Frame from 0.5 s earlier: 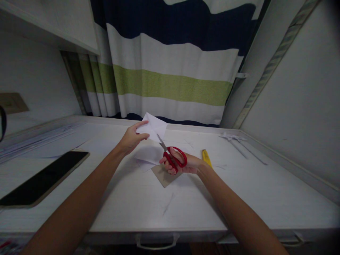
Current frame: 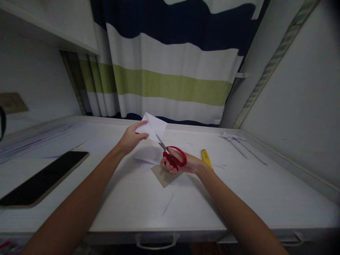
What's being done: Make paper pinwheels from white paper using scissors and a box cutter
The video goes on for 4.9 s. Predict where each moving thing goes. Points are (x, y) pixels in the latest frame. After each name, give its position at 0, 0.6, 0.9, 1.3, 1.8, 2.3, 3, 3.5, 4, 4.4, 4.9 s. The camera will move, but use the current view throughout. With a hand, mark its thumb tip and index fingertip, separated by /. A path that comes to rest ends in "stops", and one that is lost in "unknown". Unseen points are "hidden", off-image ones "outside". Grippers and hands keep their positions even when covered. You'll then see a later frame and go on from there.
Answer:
creased white paper square: (152, 128) (152, 128) (151, 128) (151, 127) (152, 128) (146, 124) (149, 125) (155, 129) (159, 134) stops
left hand: (150, 135)/(148, 122) (150, 135)/(148, 122) (150, 135)/(148, 122) (150, 135)/(148, 122) (150, 137)/(149, 122) (145, 134)/(143, 119) (147, 134)/(146, 120) (151, 138)/(153, 124) (156, 141)/(156, 127) stops
right hand: (170, 149)/(163, 163) (169, 148)/(162, 162) (169, 147)/(163, 162) (169, 148)/(166, 161) (170, 151)/(165, 163) (167, 156)/(165, 163) (163, 158)/(167, 151) (172, 147)/(164, 163) (173, 145)/(164, 161) (174, 144)/(166, 160) (175, 142)/(166, 160)

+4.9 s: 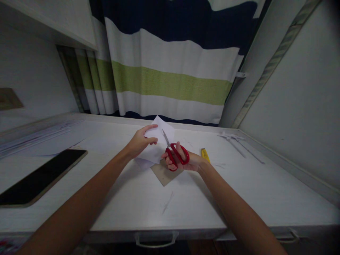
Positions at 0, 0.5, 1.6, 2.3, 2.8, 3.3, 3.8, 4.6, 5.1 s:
red-handled scissors: (172, 151) (172, 151) (179, 151) (185, 139) (191, 138) (182, 145) (175, 152) stops
creased white paper square: (160, 132) (160, 132) (156, 127) (163, 141) (170, 134) (154, 126) (155, 128) stops
left hand: (158, 140)/(158, 126) (159, 140)/(158, 126) (151, 137)/(152, 122) (156, 139)/(157, 125) (167, 142)/(168, 132) (152, 135)/(151, 127) (152, 135)/(152, 129) stops
right hand: (176, 141)/(166, 158) (175, 142)/(166, 158) (181, 145)/(175, 158) (177, 143)/(182, 139) (181, 138)/(185, 137) (175, 145)/(174, 151) (173, 147)/(168, 160) stops

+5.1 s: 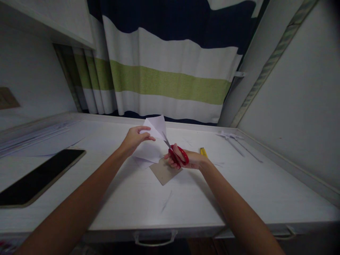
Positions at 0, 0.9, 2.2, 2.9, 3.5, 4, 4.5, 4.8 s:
creased white paper square: (155, 128) (156, 128) (155, 128) (146, 123) (152, 125) (155, 126) stops
left hand: (153, 135)/(152, 129) (152, 135)/(152, 129) (152, 135)/(152, 128) (143, 132)/(143, 124) (145, 135)/(147, 126) (147, 136)/(151, 128) stops
right hand: (172, 144)/(165, 160) (172, 144)/(165, 161) (172, 144)/(170, 161) (172, 148)/(173, 162) (171, 152)/(171, 151) (167, 158)/(173, 153) (166, 162)/(173, 151) (171, 146)/(169, 160)

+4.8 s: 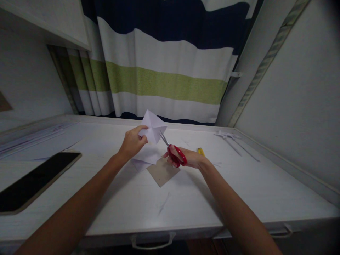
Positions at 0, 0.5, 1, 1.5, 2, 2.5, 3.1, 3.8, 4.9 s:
red-handled scissors: (172, 151) (173, 153) (173, 154) (173, 153) (173, 152) (173, 152) (172, 151) (174, 151) (185, 138)
creased white paper square: (152, 127) (153, 130) (156, 134) (159, 136) (161, 136) (161, 135) (161, 133) (151, 131) (164, 135)
left hand: (145, 137)/(149, 129) (148, 138)/(150, 130) (150, 140)/(153, 133) (154, 141)/(156, 135) (155, 142)/(157, 134) (155, 141)/(157, 133) (155, 141)/(157, 132) (145, 138)/(148, 130) (159, 142)/(161, 133)
right hand: (168, 147)/(166, 161) (173, 145)/(166, 165) (171, 147)/(168, 166) (172, 144)/(167, 163) (174, 141)/(164, 162) (173, 141)/(163, 160) (173, 141)/(163, 160) (174, 146)/(169, 162) (173, 141)/(177, 139)

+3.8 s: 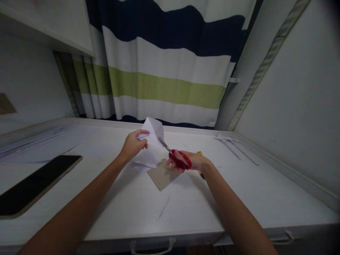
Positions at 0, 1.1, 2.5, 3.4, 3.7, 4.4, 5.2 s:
red-handled scissors: (174, 154) (185, 141) (171, 154) stops
creased white paper square: (152, 135) (165, 139) (150, 128) (152, 130) stops
left hand: (146, 141)/(149, 133) (160, 146)/(161, 136) (147, 136)/(145, 125) (150, 138)/(148, 127) stops
right hand: (174, 149)/(169, 165) (173, 144)/(178, 143) (176, 149)/(166, 161) (178, 145)/(162, 163) stops

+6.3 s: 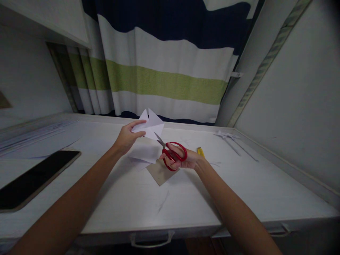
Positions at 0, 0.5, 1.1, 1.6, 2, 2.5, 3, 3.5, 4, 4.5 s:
red-handled scissors: (168, 151) (168, 151) (168, 150) (169, 150) (172, 148) (173, 144) (169, 153) (172, 153) (169, 152) (169, 149)
creased white paper square: (149, 126) (148, 127) (148, 127) (148, 126) (144, 126) (147, 126) (150, 127) (152, 129) (156, 130) (155, 129)
left hand: (147, 133)/(146, 121) (147, 133)/(146, 122) (147, 134)/(146, 122) (146, 133)/(145, 122) (140, 133)/(141, 122) (143, 133)/(145, 122) (145, 134)/(147, 122) (146, 136)/(149, 124) (150, 137)/(152, 125) (152, 136)/(152, 125)
right hand: (169, 144)/(163, 160) (168, 144)/(163, 158) (167, 145)/(167, 157) (167, 145)/(168, 157) (169, 150)/(172, 155) (164, 155)/(172, 142) (172, 143)/(160, 165) (174, 144)/(165, 166) (173, 141)/(160, 162) (174, 138)/(159, 159)

